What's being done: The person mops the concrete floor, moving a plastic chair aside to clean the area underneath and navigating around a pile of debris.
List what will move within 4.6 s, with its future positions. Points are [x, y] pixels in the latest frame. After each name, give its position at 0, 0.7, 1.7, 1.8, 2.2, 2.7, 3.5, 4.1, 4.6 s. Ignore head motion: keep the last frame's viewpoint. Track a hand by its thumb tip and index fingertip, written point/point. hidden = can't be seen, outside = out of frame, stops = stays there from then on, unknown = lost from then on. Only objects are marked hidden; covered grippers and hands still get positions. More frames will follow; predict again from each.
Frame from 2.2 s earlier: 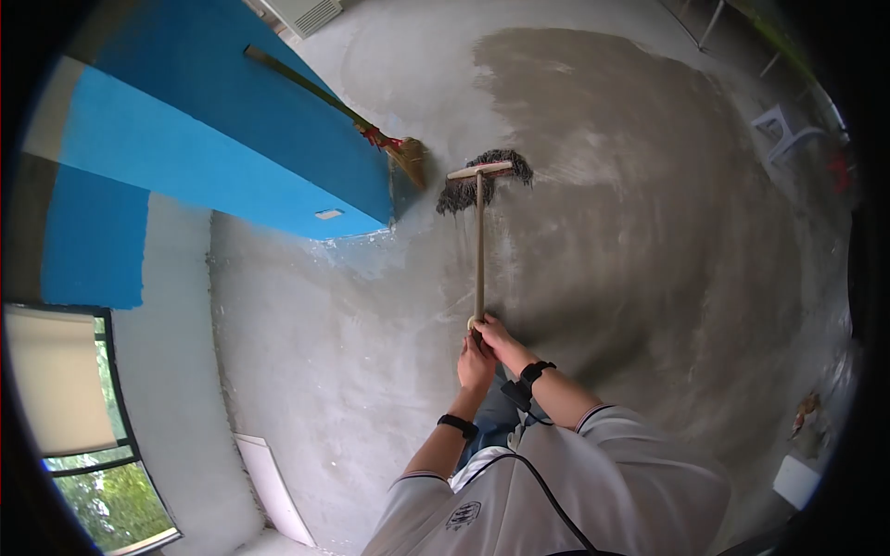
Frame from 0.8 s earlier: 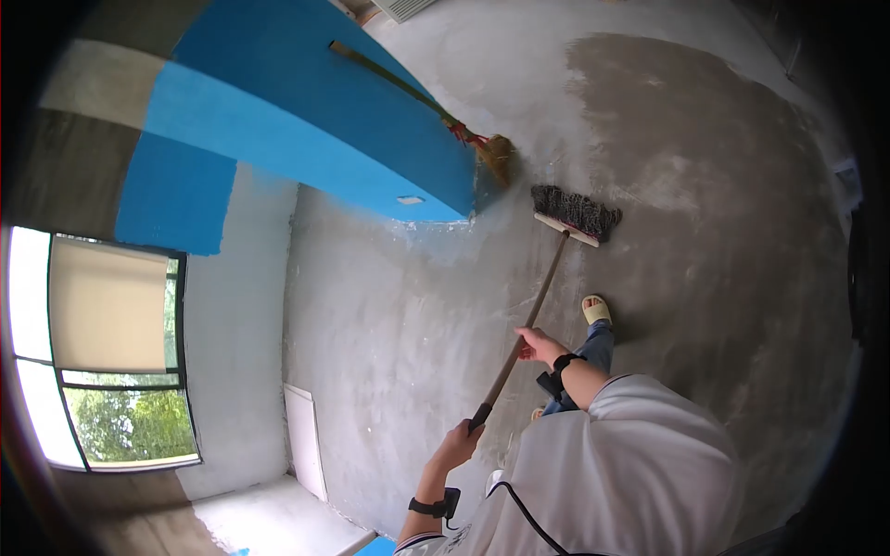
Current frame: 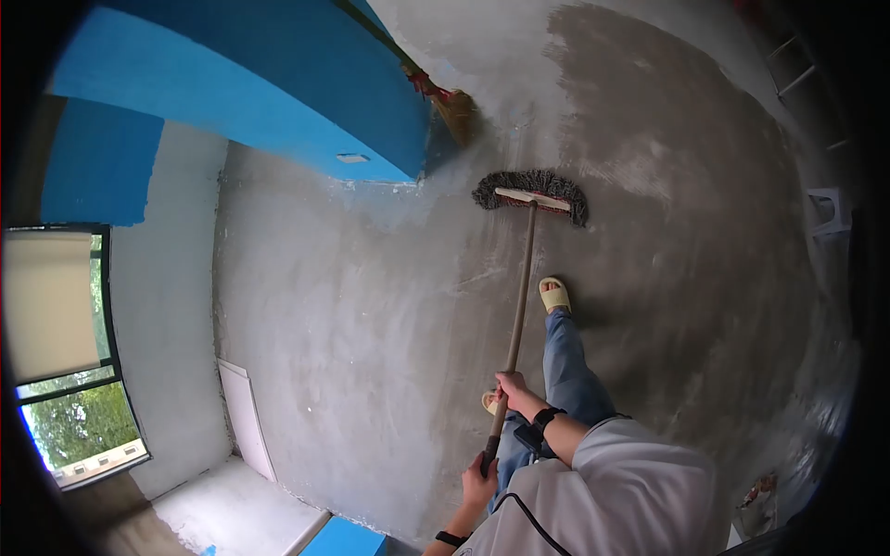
string mop with wooden handle: [521, 299] [564, 147] [558, 229] [574, 216] [652, 172] [641, 215] [608, 247] [665, 147] [596, 220]
left hand: [495, 460]/[488, 455] [556, 282]/[547, 293] [441, 359]/[433, 346] [463, 335]/[456, 325] [609, 264]/[601, 266] [572, 331]/[563, 330] [540, 367]/[532, 368] [619, 228]/[603, 231] [510, 341]/[494, 341]
right hand: [497, 375]/[500, 380] [528, 215]/[529, 218] [480, 282]/[482, 285] [499, 263]/[501, 267] [612, 216]/[615, 217] [572, 267]/[602, 265] [555, 308]/[570, 297] [643, 214]/[642, 222] [536, 258]/[533, 261]

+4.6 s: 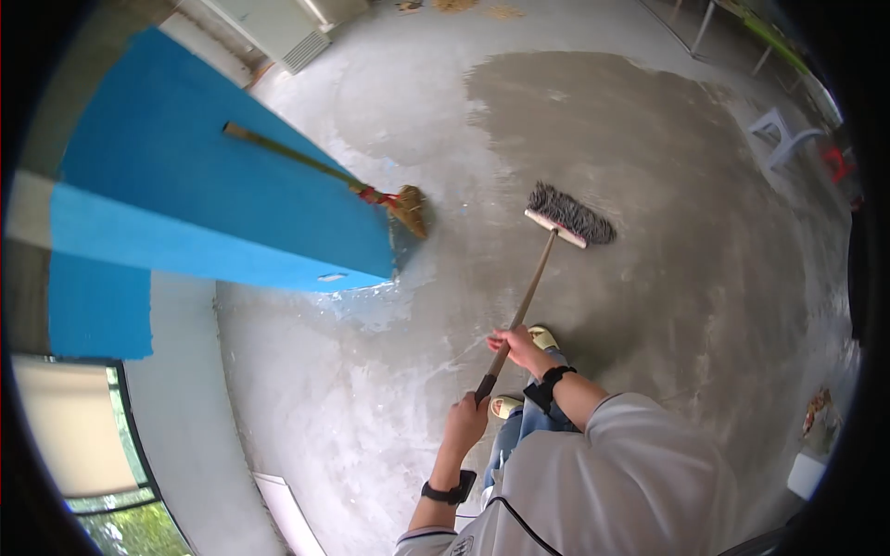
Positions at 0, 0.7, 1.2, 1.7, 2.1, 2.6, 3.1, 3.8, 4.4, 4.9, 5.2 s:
string mop with wooden handle: [533, 286] [464, 373] [458, 232] [431, 94] [415, 54] [423, 63] [460, 86] [487, 213] [492, 213] [495, 115] [495, 120]
left hand: [488, 399]/[477, 402] [475, 503]/[473, 502] [478, 334]/[477, 343] [440, 139]/[443, 152] [428, 80]/[431, 90] [437, 103]/[437, 115] [486, 143]/[490, 156] [489, 318]/[492, 329] [515, 318]/[507, 319] [527, 154]/[528, 157] [525, 179]/[525, 184]
right hand: [497, 329]/[497, 330] [472, 445]/[473, 439] [467, 289]/[470, 284] [457, 134]/[461, 138] [468, 90]/[468, 94] [500, 59]/[499, 62] [522, 134]/[518, 138] [477, 297]/[481, 297] [506, 297]/[512, 283] [514, 159]/[516, 149] [506, 168]/[506, 148]

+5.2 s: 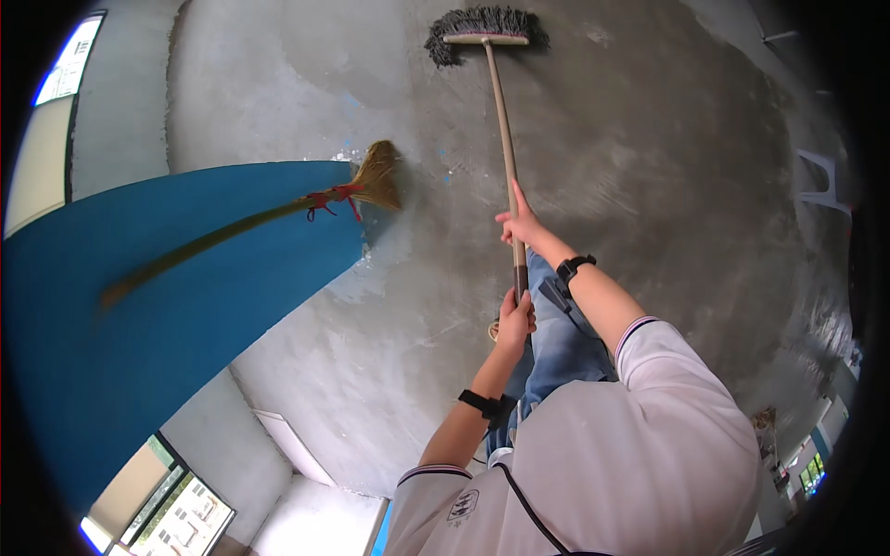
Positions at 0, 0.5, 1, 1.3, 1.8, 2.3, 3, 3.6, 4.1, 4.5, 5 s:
string mop with wooden handle: [506, 139] [478, 316] [484, 258] [471, 147] outside outside outside outside outside outside [221, 11]
left hand: [528, 291]/[527, 296] [471, 456]/[472, 453] [488, 420]/[491, 422] [468, 318]/[473, 326] [417, 47]/[426, 58] outside unknown
right hand: [508, 230]/[516, 181] [466, 397]/[479, 355] [482, 364]/[489, 322] [466, 260]/[473, 210] [425, 54]/[435, 27] outside outside outside outside [243, 8]/[243, 7] [202, 18]/[207, 23]

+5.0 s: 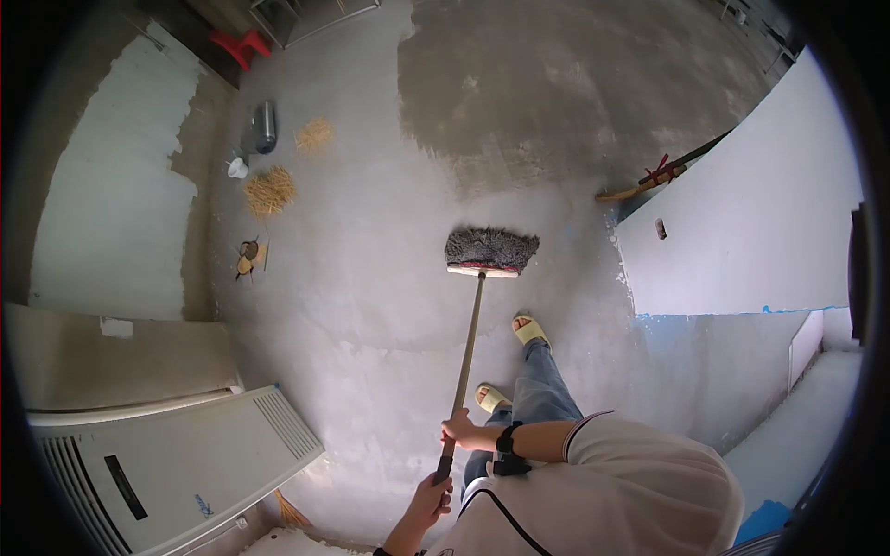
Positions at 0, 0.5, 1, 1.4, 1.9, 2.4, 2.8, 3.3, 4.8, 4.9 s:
string mop with wooden handle: [470, 347] [486, 327] [486, 230] [476, 360] [456, 469] [470, 430] [492, 359] [506, 417] [503, 435] [504, 408]
left hand: [454, 480]/[451, 479] [508, 471]/[504, 471] [517, 320]/[518, 322] [483, 458]/[481, 466] outside [484, 535]/[483, 536] [523, 456]/[519, 461] [519, 500]/[515, 503] [532, 494]/[526, 493] [534, 473]/[530, 475]
right hand: [442, 423]/[456, 414] [488, 429]/[497, 419] [491, 287]/[493, 271] [467, 419]/[467, 417] [451, 528]/[444, 514] [471, 496]/[486, 468] [498, 418]/[508, 389] [498, 465]/[502, 454] [515, 460]/[515, 456] [516, 447]/[516, 439]

